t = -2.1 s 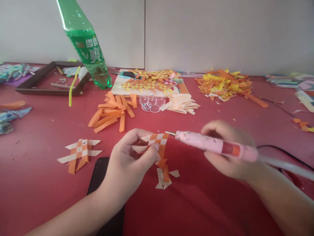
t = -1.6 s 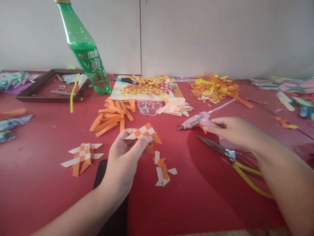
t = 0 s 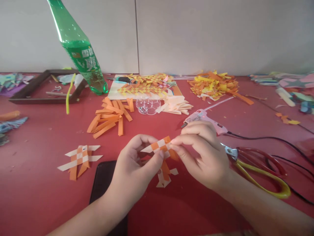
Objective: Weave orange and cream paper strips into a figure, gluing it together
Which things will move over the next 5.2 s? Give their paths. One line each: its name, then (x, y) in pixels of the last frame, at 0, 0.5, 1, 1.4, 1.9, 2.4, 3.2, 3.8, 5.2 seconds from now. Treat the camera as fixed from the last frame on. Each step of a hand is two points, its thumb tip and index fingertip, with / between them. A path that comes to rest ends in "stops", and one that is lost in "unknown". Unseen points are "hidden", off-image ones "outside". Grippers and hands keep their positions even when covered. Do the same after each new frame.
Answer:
woven orange and cream paper fish: (162, 146) (163, 148) (163, 148) (165, 154) (166, 155) (166, 155) (166, 155) (163, 151) (161, 141)
small googly eye: (167, 140) hidden hidden hidden hidden hidden hidden hidden (160, 132)
left hand: (166, 149)/(157, 148) (166, 151)/(159, 150) (162, 149)/(159, 149) (159, 154)/(164, 156) (158, 155)/(163, 156) (157, 155)/(163, 156) (157, 156)/(163, 156) (161, 151)/(159, 152) (156, 140)/(157, 136)
right hand: (175, 142)/(174, 144) (174, 144)/(172, 145) (173, 152)/(178, 137) (172, 157)/(170, 152) (173, 155)/(172, 155) (173, 156)/(173, 154) (173, 156)/(174, 155) (169, 172)/(172, 141) (215, 120)/(206, 127)

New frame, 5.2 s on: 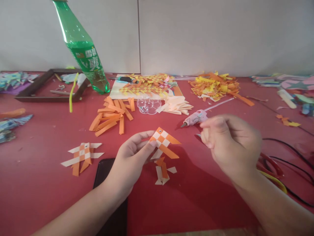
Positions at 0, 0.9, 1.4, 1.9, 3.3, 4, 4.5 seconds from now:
woven orange and cream paper fish: (161, 140) (47, 151) (114, 132) (146, 137) (108, 109) hidden hidden
small googly eye: (160, 131) (135, 134) (120, 136) (138, 137) (111, 128) (111, 127) (108, 130)
bunch of orange and cream paper offcuts: (163, 172) (162, 184) (195, 126) (218, 84) hidden hidden hidden
tiny cream paper scraps: hidden hidden hidden (165, 173) (156, 167) hidden hidden
left hand: (156, 139)/(157, 135) (73, 152)/(71, 141) (114, 152)/(113, 144) (132, 150)/(131, 143) (111, 143)/(107, 137) (111, 141)/(108, 136) (108, 145)/(103, 141)
right hand: (214, 120)/(205, 127) (159, 183)/(148, 166) (169, 175)/(159, 182) (215, 88)/(211, 86) (162, 185)/(149, 162) (146, 164)/(150, 168) (137, 131)/(140, 135)

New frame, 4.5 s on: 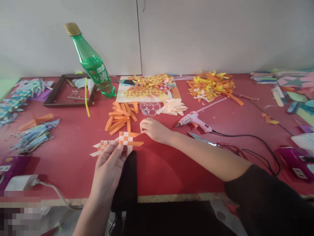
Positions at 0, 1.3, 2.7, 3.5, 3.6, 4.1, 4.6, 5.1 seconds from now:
woven orange and cream paper fish: (126, 139) (111, 138) (103, 147) stops
folded orange paper strip: hidden hidden hidden (155, 133) (155, 133) (154, 145) (153, 142) (149, 144)
left hand: (123, 145)/(119, 142) (104, 142)/(101, 135) (124, 121)/(125, 118) (158, 135)/(156, 124) (158, 137)/(157, 127) (158, 139)/(155, 140) (156, 133)/(151, 138) (155, 134)/(148, 138)
right hand: (141, 130)/(143, 134) (206, 89)/(209, 84) (203, 121)/(204, 116) (160, 130)/(159, 127) (159, 130)/(158, 132) (156, 133)/(159, 135) (177, 104)/(173, 103) (177, 112)/(174, 110)

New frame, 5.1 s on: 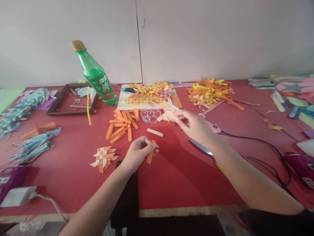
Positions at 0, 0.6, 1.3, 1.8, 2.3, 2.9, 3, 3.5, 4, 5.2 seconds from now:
folded orange paper strip: (151, 153) (152, 154) (159, 158) (161, 160) (158, 151) (163, 159) (162, 161) hidden hidden (190, 135)
folded cream paper strip: (173, 115) (163, 138) (163, 145) hidden hidden hidden hidden (164, 148) (163, 150) (155, 148)
left hand: (157, 143)/(149, 146) (158, 145)/(151, 147) (164, 153)/(158, 145) (166, 155)/(159, 147) (160, 147)/(158, 144) (166, 153)/(164, 150) (164, 150)/(162, 150) (159, 146)/(157, 146) (163, 152)/(163, 148) (151, 140)/(147, 143)
right hand: (178, 120)/(175, 118) (169, 145)/(164, 142) (167, 146)/(162, 143) (165, 150)/(162, 150) (167, 146)/(165, 143) (165, 150)/(164, 146) (167, 149)/(165, 145) (171, 145)/(170, 140) (166, 148)/(167, 150) (174, 146)/(166, 145)

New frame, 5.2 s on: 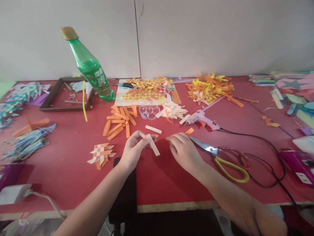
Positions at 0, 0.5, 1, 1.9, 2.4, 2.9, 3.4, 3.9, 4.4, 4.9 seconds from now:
pink hot glue gun: (200, 118) (200, 118) (200, 118) (200, 118) (200, 118) (200, 118) (200, 118) (200, 118) (199, 117) (200, 125)
folded orange paper strip: (189, 132) (178, 136) (167, 142) stops
folded cream paper strip: (153, 145) (148, 142) (148, 142) (150, 146) (147, 143) (144, 144) (146, 146) (150, 144) (155, 149) (159, 151)
folded orange paper strip: hidden hidden hidden hidden (151, 133) (162, 152) stops
folded orange paper strip: hidden hidden hidden hidden hidden (135, 110) (152, 133) (173, 161) stops
left hand: (149, 136)/(145, 140) (144, 134)/(139, 137) (144, 135)/(139, 138) (148, 137)/(143, 139) (144, 135)/(140, 137) (141, 136)/(137, 137) (143, 137)/(139, 138) (150, 135)/(145, 137) (156, 141)/(154, 141) (160, 142)/(157, 142)
right hand: (173, 143)/(165, 141) (167, 151)/(161, 149) (165, 158)/(155, 153) (122, 118)/(125, 114) (152, 130)/(154, 129) (139, 119)/(135, 121) (133, 103)/(131, 105) (183, 133)/(178, 129) (209, 123)/(205, 120) (198, 135)/(198, 134)

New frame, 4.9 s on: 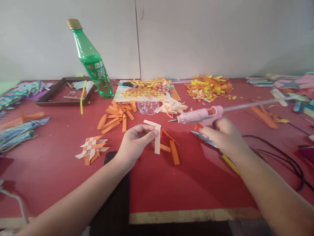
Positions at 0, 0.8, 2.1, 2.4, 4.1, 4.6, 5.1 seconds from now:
pink hot glue gun: (202, 116) (196, 143) (196, 152) (196, 153) (198, 150) (212, 110) (205, 121)
folded cream paper strip: (158, 140) (155, 144) (156, 147) (156, 147) (156, 145) stops
left hand: (158, 130)/(156, 131) (154, 134)/(151, 132) (157, 137)/(155, 139) (157, 138)/(155, 139) (158, 137)/(155, 139) (153, 136)/(150, 135) (153, 136)/(151, 135)
right hand: (201, 126)/(201, 126) (189, 141)/(186, 138) (191, 148)/(188, 147) (190, 147)/(189, 149) (194, 146)/(192, 148) (209, 117)/(221, 127) (212, 123)/(215, 123)

